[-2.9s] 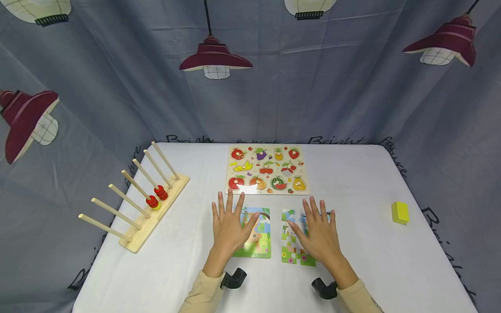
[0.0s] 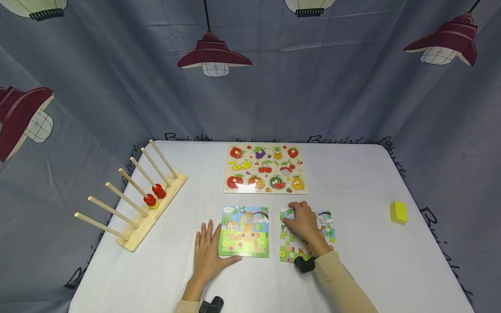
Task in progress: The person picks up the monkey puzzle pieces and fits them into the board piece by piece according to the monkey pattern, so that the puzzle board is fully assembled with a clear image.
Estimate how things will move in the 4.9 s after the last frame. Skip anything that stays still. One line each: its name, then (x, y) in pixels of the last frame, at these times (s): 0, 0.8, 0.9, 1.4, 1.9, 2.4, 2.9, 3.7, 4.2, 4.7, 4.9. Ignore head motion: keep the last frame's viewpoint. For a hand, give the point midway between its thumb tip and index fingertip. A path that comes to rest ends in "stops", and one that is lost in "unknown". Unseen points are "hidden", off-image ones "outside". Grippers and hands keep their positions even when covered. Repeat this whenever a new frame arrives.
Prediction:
sky and cloud corner puzzle piece: (287, 214) (288, 213) (288, 213) (279, 212) (251, 216) (232, 216) (230, 213) stops
right hand: (291, 213) (290, 216) (289, 215) (283, 209) (257, 215) (237, 216) (237, 213) (234, 230) (232, 233) stops

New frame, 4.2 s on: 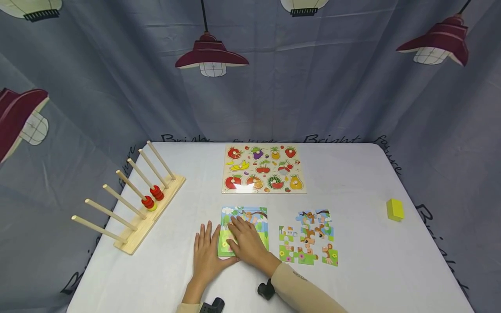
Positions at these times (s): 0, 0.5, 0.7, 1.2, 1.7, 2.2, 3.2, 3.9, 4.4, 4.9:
right hand: (231, 233) (230, 232) (230, 233) (245, 227) (292, 213) (317, 211) (311, 215) (311, 216) (312, 213) (312, 211)

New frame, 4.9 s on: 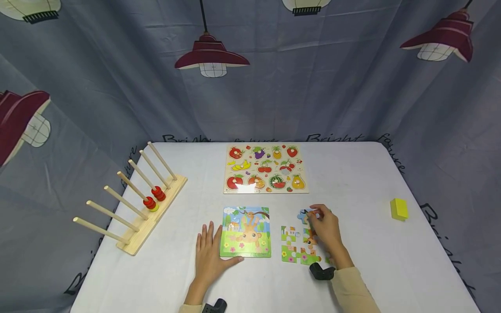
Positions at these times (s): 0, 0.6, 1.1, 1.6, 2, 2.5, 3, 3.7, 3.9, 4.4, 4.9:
monkey tail and branch puzzle piece: (306, 215) (284, 215) (263, 215) (248, 214) stops
right hand: (315, 211) (293, 213) (272, 214) (258, 213) (256, 213) (254, 213) (256, 211) (237, 233) (236, 233) (238, 230) (275, 218)

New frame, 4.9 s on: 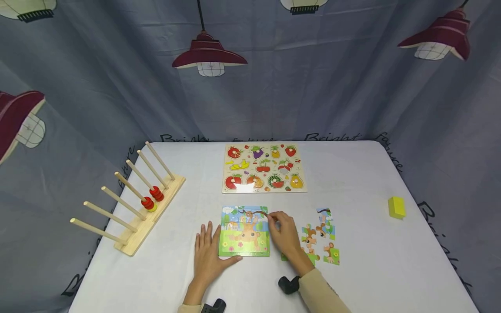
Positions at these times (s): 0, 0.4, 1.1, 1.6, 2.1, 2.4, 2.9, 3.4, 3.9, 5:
sky and branch corner puzzle piece: (324, 216) (324, 216) (324, 215) (325, 215) (324, 214) (323, 213) (321, 211) (301, 212) (263, 218) (259, 216)
right hand: (274, 217) (330, 211) (336, 212) (333, 213) (332, 213) (330, 212) (332, 206) (313, 207) (274, 215) (269, 212)

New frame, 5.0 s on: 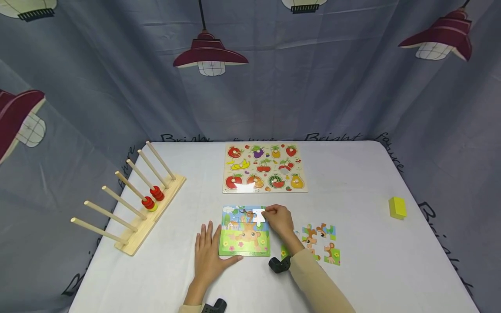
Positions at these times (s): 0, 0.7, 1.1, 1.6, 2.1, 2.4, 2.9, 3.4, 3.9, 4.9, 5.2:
right hand: (269, 212) (261, 225) (259, 233) (258, 233) (258, 232) (258, 230) (282, 224) (301, 224) (299, 229) (297, 234) (298, 234)

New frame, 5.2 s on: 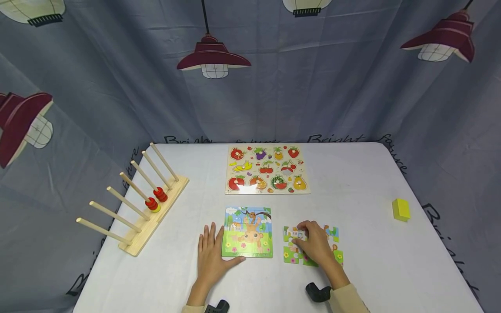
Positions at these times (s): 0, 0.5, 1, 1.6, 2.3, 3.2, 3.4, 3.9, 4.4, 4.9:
house and grass puzzle piece: (292, 234) (292, 234) (292, 233) (283, 231) (247, 223) (234, 229) stops
right hand: (300, 235) (302, 234) (305, 233) (295, 230) (257, 221) (243, 225) (242, 227) (242, 232) (237, 241) (237, 242)

